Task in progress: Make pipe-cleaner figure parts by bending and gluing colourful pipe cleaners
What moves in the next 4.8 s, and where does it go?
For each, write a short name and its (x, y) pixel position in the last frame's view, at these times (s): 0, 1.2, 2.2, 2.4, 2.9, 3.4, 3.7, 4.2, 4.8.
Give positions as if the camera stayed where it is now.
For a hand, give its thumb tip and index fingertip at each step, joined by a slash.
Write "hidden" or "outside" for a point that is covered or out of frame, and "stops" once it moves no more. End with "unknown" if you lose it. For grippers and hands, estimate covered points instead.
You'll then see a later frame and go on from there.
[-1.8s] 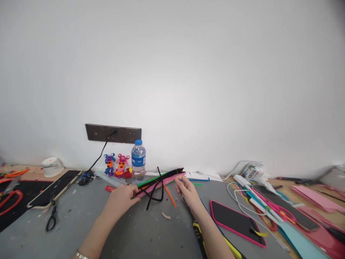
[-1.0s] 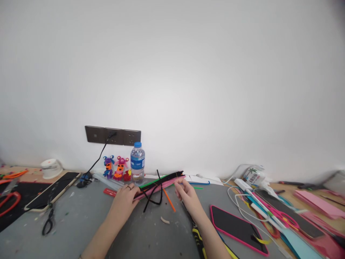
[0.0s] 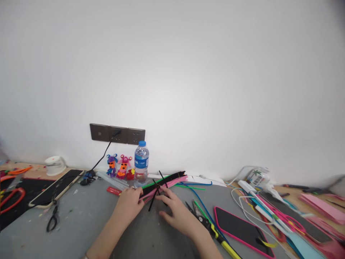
left hand: (138, 199)/(142, 197) (148, 193)/(147, 203) (150, 195)/(151, 202) (149, 192)/(147, 204) (151, 194)/(147, 203) (155, 204)/(152, 203) (150, 196)/(149, 197) (153, 195)/(158, 188) (152, 193)/(153, 195)
right hand: (163, 214)/(155, 199) (164, 202)/(163, 209) (164, 208)/(157, 210) (164, 208)/(158, 209) (159, 211)/(151, 203) (162, 208)/(153, 201) (164, 205)/(154, 194) (165, 201)/(153, 192) (169, 204)/(159, 193)

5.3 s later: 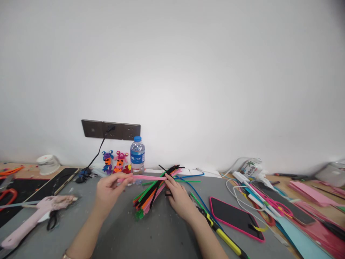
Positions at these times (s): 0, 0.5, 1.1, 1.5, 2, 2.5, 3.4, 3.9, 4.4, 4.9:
small bunch of pink pipe cleaners: (148, 178) (110, 129) (174, 174) (170, 179) (167, 191) (160, 221) (154, 227) (153, 233) (153, 231) (163, 184)
left hand: (130, 178)/(130, 179) (88, 161)/(84, 163) (147, 187)/(146, 189) (143, 184)/(144, 186) (143, 181)/(142, 183) (149, 190)/(150, 185) (151, 192)/(149, 191) (151, 194)/(145, 194) (149, 188)/(144, 197) (145, 179)/(143, 183)
right hand: (173, 196)/(162, 180) (167, 193)/(164, 184) (177, 175)/(170, 169) (185, 170)/(180, 174) (183, 171)/(184, 183) (166, 192)/(178, 205) (152, 203)/(163, 218) (151, 208)/(163, 224) (152, 205)/(161, 221) (166, 189)/(160, 179)

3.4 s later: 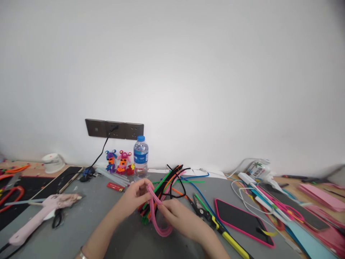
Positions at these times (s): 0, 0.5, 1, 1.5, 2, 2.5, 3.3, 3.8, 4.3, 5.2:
small bunch of pink pipe cleaners: (158, 228) (158, 235) (158, 233) (168, 185) (183, 190) (181, 203) (180, 228) (164, 224) (162, 201) (158, 203)
yellow and black pliers: (204, 215) (204, 215) (204, 215) (204, 215) (204, 215) (204, 215) (204, 215) (204, 215) (204, 215) (215, 235)
left hand: (155, 192)/(153, 192) (156, 195)/(149, 194) (153, 188)/(148, 197) (149, 180)/(147, 183) (167, 199)/(163, 203) (171, 211)/(167, 214) (176, 241)/(178, 226) (175, 207)/(174, 222) (168, 197)/(170, 205) (165, 195)/(163, 211)
right hand: (157, 204)/(167, 219) (155, 209)/(168, 226) (157, 206)/(166, 222) (171, 190)/(165, 179) (170, 187)/(173, 195) (200, 181)/(190, 193) (186, 180)/(186, 199) (169, 190)/(175, 204) (191, 190)/(190, 185) (218, 239)/(216, 218)

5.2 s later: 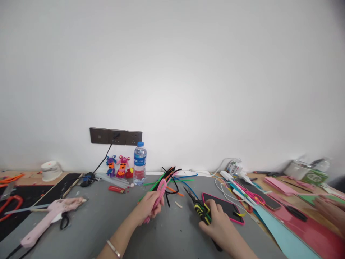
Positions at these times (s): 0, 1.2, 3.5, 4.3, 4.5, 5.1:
bundle of multicoloured pipe cleaners: (157, 186) (157, 186) (157, 186) (157, 184) (155, 179) (155, 179)
small bunch of pink pipe cleaners: (158, 197) (164, 197) (161, 190) (154, 204) (145, 194) (151, 207)
yellow and black pliers: (200, 209) (184, 210) (202, 210) (186, 203) (186, 201) (192, 200)
left hand: (163, 190)/(162, 204) (166, 197)/(167, 204) (160, 190)/(163, 194) (161, 203)/(162, 207) (152, 190)/(151, 196) (163, 200)/(163, 198)
right hand: (205, 221)/(203, 207) (196, 223)/(175, 219) (199, 218)/(191, 204) (185, 205)/(187, 196) (183, 201)/(184, 190) (165, 175)/(168, 180)

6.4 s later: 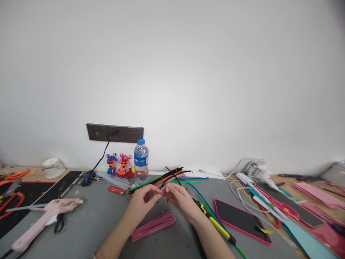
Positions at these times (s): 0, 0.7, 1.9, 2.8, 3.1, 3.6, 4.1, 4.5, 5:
small bunch of pink pipe cleaners: (154, 226) (154, 226) (154, 226) (154, 226) (154, 226) (154, 226) (163, 226) (159, 233) (155, 235)
left hand: (160, 194)/(161, 195) (157, 193)/(158, 196) (149, 188)/(148, 197) (162, 204)/(161, 206) (162, 207)/(161, 207) (166, 218)/(166, 217) (159, 220)/(163, 223) (159, 220)/(163, 223) (161, 201)/(164, 202)
right hand: (167, 185)/(166, 193) (163, 187)/(158, 196) (164, 191)/(162, 200) (167, 200)/(170, 202) (166, 199)/(170, 200) (172, 182)/(173, 197) (170, 185)/(172, 188) (169, 188)/(169, 193) (163, 198)/(165, 201)

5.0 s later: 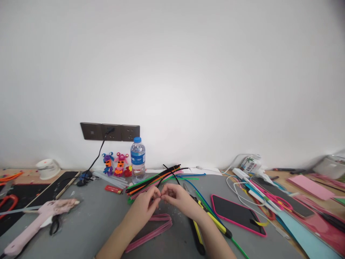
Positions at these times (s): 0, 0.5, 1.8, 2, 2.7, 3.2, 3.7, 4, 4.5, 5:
single pink pipe cleaner: (160, 198) (166, 183) (167, 182) (165, 182) (166, 182) (167, 182) (170, 192) (169, 199) (161, 207) (171, 192)
left hand: (158, 199)/(161, 200) (157, 191)/(162, 196) (160, 192)/(160, 198) (163, 192)/(158, 200) (161, 197)/(152, 200) (162, 200)/(152, 202) (154, 187)/(144, 195) (153, 186)/(144, 197) (149, 183)/(141, 195) (154, 185)/(147, 198)
right hand: (160, 196)/(162, 198) (174, 176)/(174, 178) (162, 187)/(161, 186) (161, 190)/(158, 189) (159, 193)/(159, 191) (159, 195)/(159, 193) (157, 192)/(159, 196) (155, 193)/(157, 200) (148, 203)/(152, 198) (159, 189)/(158, 192)

